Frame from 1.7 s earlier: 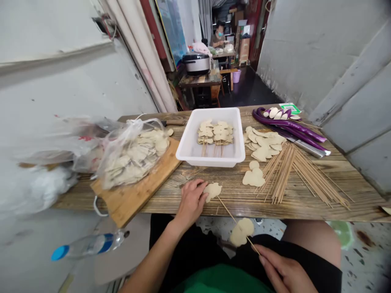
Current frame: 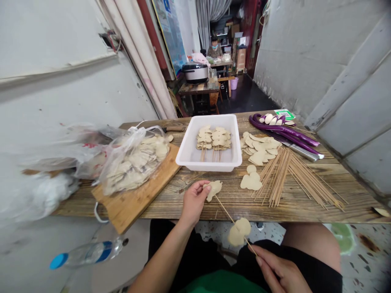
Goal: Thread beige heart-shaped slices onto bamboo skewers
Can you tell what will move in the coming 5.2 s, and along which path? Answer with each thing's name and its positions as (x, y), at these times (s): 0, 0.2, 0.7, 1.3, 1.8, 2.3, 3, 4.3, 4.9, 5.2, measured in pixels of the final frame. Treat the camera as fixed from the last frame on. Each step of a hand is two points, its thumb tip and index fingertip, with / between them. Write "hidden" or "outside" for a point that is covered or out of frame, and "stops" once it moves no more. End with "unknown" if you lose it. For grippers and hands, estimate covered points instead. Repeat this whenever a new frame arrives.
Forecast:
bamboo skewer with beige slices: (237, 229) (237, 227) (237, 226) (237, 225) (237, 225) (234, 224) (236, 220) (236, 215) (239, 201) (237, 202)
beige heart-shaped slice: (214, 190) (214, 189) (215, 187) (215, 188) (216, 187) (219, 187) (222, 186) (232, 191) (236, 188) (235, 190)
left hand: (212, 186)/(210, 183) (213, 187)/(211, 183) (216, 189)/(213, 184) (216, 187)/(212, 183) (215, 185)/(212, 182) (217, 185)/(215, 184) (220, 185)/(218, 183) (230, 186)/(232, 186) (237, 194)/(236, 187) (238, 200)/(235, 188)
right hand: (257, 261)/(245, 249) (256, 259)/(245, 247) (258, 259)/(245, 245) (257, 256)/(246, 244) (256, 257)/(247, 252) (249, 252)/(243, 250) (254, 250)/(241, 240) (249, 242)/(237, 234) (250, 225)/(239, 219) (249, 226)/(239, 223)

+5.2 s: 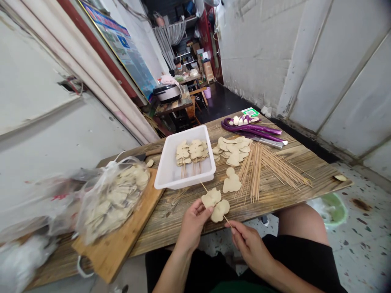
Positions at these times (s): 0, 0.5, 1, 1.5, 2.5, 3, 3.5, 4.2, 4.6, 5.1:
bamboo skewer with beige slices: (219, 208) (218, 210) (215, 217) (217, 210) (217, 217) (220, 225) (217, 217) (219, 223) (215, 227) (215, 227)
beige heart-shaped slice: (211, 198) (211, 200) (210, 206) (211, 200) (213, 201) hidden hidden (212, 213) (207, 219) (208, 219)
beige heart-shaped slice: (230, 185) (230, 185) (230, 185) (230, 185) (230, 185) (230, 185) (233, 187) (192, 199) stops
left hand: (215, 207)/(213, 196) (210, 211)/(211, 193) (208, 198)/(213, 196) (202, 201)/(198, 191) (214, 209)/(215, 209) (225, 195)/(228, 188) (233, 189)/(234, 185) (189, 198)/(192, 195) (187, 196)/(188, 195) (189, 194)/(189, 192)
right hand: (231, 229)/(224, 229) (232, 229)/(225, 231) (228, 235)/(220, 237) (230, 230)/(222, 230) (221, 233)/(216, 237) (221, 233)/(216, 238) (222, 233)/(216, 238) (234, 248)/(228, 248) (231, 251)/(225, 252) (231, 252)/(225, 252)

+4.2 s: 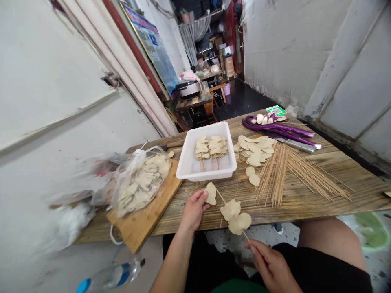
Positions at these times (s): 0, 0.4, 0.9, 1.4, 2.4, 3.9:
bamboo skewer with beige slices: (236, 221) (231, 225) (232, 224) (232, 224) (227, 220) (231, 221)
beige heart-shaped slice: (230, 210) (224, 215) (225, 215) (225, 215) (220, 212) (225, 212)
right hand: (253, 249)/(245, 247) (249, 251)/(241, 251) (248, 253)/(240, 251) (246, 248)/(241, 254) (239, 242)/(233, 249) (245, 245)/(235, 242)

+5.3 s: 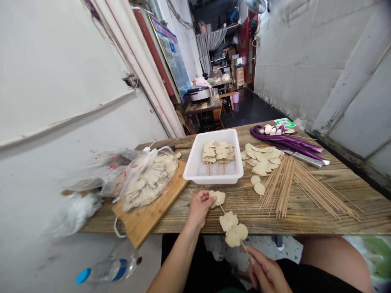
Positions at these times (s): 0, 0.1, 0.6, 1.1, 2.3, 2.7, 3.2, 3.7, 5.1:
bamboo skewer with beige slices: (234, 232) (235, 232) (237, 235) (238, 236) (238, 230) (238, 227) (236, 225) (236, 227) (239, 221)
beige heart-shaped slice: (229, 221) (229, 221) (231, 224) (232, 224) (232, 219) (232, 216) (229, 215) (230, 216) (236, 212)
beige heart-shaped slice: (218, 199) (218, 198) (220, 200) (218, 201) (221, 199) (224, 199) (222, 198) (223, 199) (233, 201)
left hand: (218, 196)/(212, 195) (218, 196)/(212, 195) (217, 198)/(214, 197) (217, 197)/(212, 194) (221, 198)/(217, 197) (223, 199)/(219, 198) (220, 195)/(216, 194) (221, 197)/(218, 195) (235, 221)/(235, 199)
right hand: (252, 258)/(238, 247) (252, 255)/(238, 252) (252, 261)/(246, 266) (254, 265)/(243, 251) (254, 257)/(242, 250) (252, 253)/(241, 247) (251, 252)/(238, 245) (251, 255)/(239, 247) (246, 240)/(239, 242)

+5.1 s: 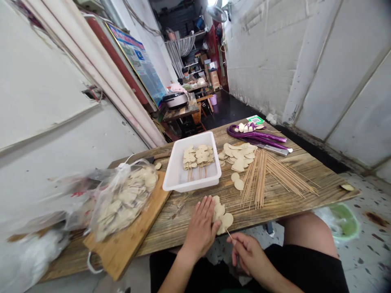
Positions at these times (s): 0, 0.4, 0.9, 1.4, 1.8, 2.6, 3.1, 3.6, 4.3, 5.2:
bamboo skewer with beige slices: (223, 220) (224, 220) (223, 221) (222, 221) (225, 224) (229, 223) (223, 236) (219, 234) stops
beige heart-shaped slice: (219, 212) (219, 211) (220, 210) hidden hidden (225, 216) (219, 229) (214, 228) stops
beige heart-shaped slice: (216, 202) (217, 201) (217, 201) (210, 203) (213, 204) (220, 206) (211, 220) (207, 220) stops
left hand: (218, 221)/(216, 200) (218, 221)/(216, 200) (219, 218)/(218, 198) (241, 173)/(240, 166) (238, 164)/(238, 163) (199, 197)/(201, 196) (196, 201)/(199, 199) stops
right hand: (230, 237)/(226, 240) (227, 236)/(222, 241) (226, 234)/(221, 239) (226, 237)/(221, 241) (228, 238)/(222, 241) (242, 245)/(236, 249) (237, 256)/(234, 262) (230, 252)/(230, 260) (226, 249)/(226, 256) (232, 253)/(226, 257)

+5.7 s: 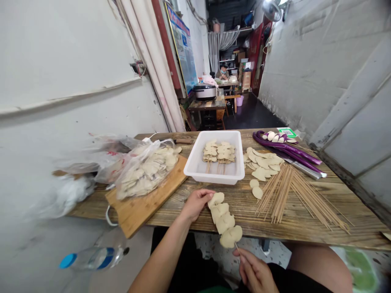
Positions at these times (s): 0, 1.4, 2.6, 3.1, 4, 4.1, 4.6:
bamboo skewer with beige slices: (228, 229) (229, 228) (230, 225) (230, 226) (229, 220) stops
beige heart-shaped slice: (225, 223) (227, 222) (227, 219) (228, 220) (227, 214) stops
beige heart-shaped slice: (220, 212) (221, 211) (223, 208) (224, 209) (224, 203) stops
beige heart-shaped slice: (216, 199) (218, 198) (220, 197) (220, 198) (219, 195) (222, 195) (225, 195)
left hand: (215, 195)/(216, 194) (217, 194)/(218, 192) (218, 193)/(216, 185) (217, 193)/(215, 184) (211, 192)/(207, 182) (217, 200)/(220, 189) (225, 216)/(227, 195)
right hand: (242, 257)/(231, 256) (245, 258)/(231, 252) (243, 255)/(231, 250) (245, 257)/(231, 247) (238, 243)/(231, 246) (237, 242)/(231, 245) (234, 237)/(228, 242)

